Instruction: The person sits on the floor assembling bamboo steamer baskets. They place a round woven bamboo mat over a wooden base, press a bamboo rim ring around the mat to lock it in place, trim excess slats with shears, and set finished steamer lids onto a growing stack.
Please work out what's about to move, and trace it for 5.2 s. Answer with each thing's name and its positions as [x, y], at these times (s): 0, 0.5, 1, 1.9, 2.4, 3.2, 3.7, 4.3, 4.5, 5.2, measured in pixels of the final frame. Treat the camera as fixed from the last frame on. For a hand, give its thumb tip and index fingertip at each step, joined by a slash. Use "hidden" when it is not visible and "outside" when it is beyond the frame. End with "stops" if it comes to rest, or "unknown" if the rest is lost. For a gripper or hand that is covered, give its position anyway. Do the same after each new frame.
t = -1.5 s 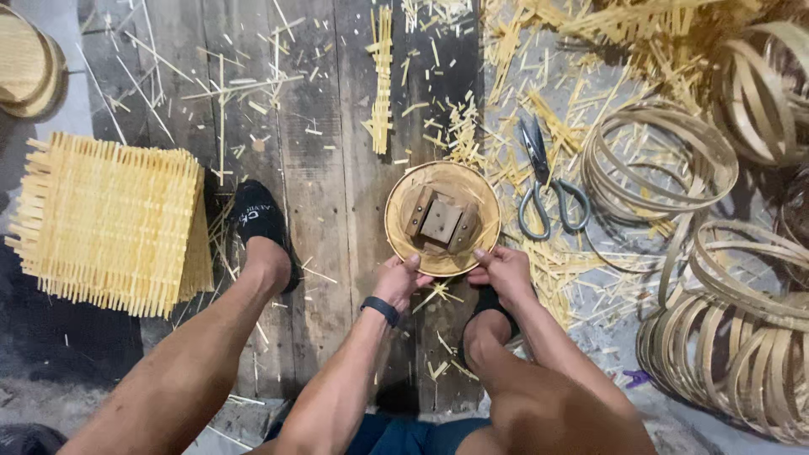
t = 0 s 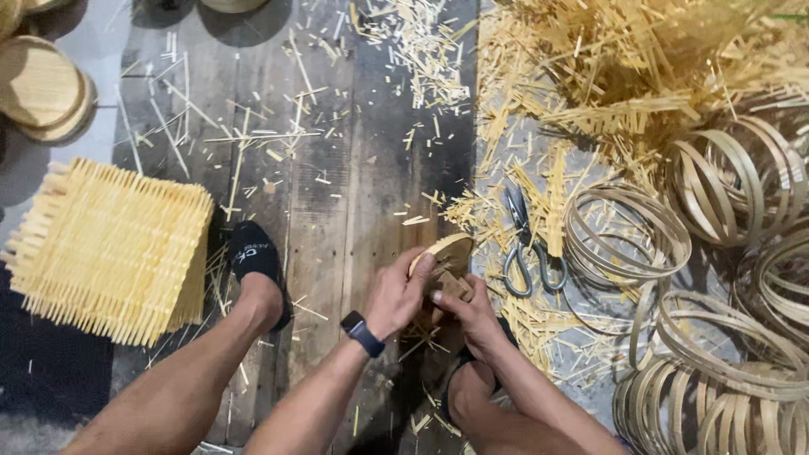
round woven bamboo lid: [441, 250] [400, 271] [404, 162] [381, 0] stops
round wooden base with block handle: [449, 279] [440, 296] [483, 286] [397, 254] [397, 254] hidden hidden hidden hidden hidden
square woven bamboo mat: [109, 250] [109, 250] [109, 250] [105, 241] [170, 155] [399, 263] [395, 255] stops
bamboo rim ring: hidden hidden hidden hidden hidden hidden [622, 243] [483, 231] [453, 231] [466, 308]
left hand: [428, 257]/[427, 251] [357, 234]/[365, 220] [363, 199]/[365, 202] [203, 243]/[165, 223] [197, 220]/[197, 194] [349, 267]/[344, 261] [319, 235]/[292, 221] [430, 221]/[447, 210] [451, 232]/[451, 248] [418, 194]/[429, 243]
right hand: [440, 295]/[460, 276] [465, 309]/[458, 274] [508, 311]/[504, 275] [460, 286]/[453, 282] [472, 273]/[460, 275] [464, 277]/[471, 273] [639, 254]/[635, 253] [560, 271]/[599, 211] [473, 287]/[489, 244] [433, 239]/[447, 209]

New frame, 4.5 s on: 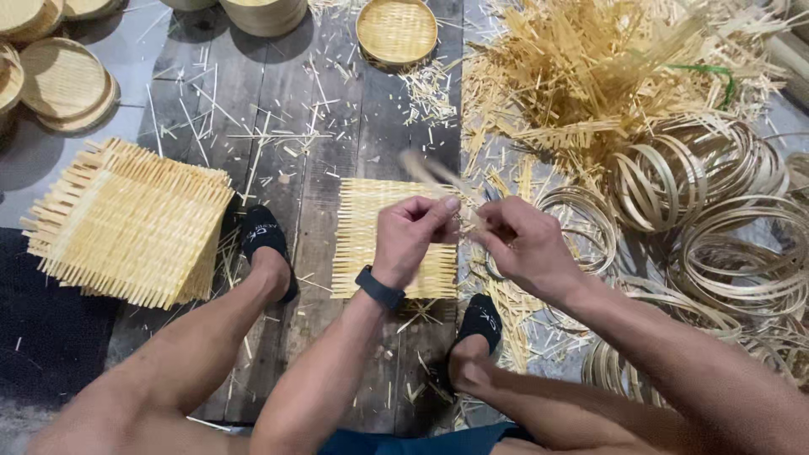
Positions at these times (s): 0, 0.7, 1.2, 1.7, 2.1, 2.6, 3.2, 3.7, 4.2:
bamboo rim ring: [453, 200] [461, 265] [422, 229] [404, 228] [395, 249] [398, 249] [400, 257] [406, 253] [401, 258]
left hand: [450, 203]/[449, 217] [423, 177]/[429, 219] [373, 166]/[371, 190] [348, 207]/[352, 213] [350, 244]/[344, 238] [353, 240]/[345, 238] [355, 251]/[348, 248] [396, 210]/[393, 207] [390, 211]/[388, 216]
right hand: [469, 241]/[480, 208] [437, 206]/[447, 185] [494, 181]/[472, 195] [455, 225]/[457, 217] [445, 243]/[447, 235] [444, 242]/[448, 235] [446, 250]/[448, 241] [380, 300]/[372, 269] [410, 213]/[407, 208]

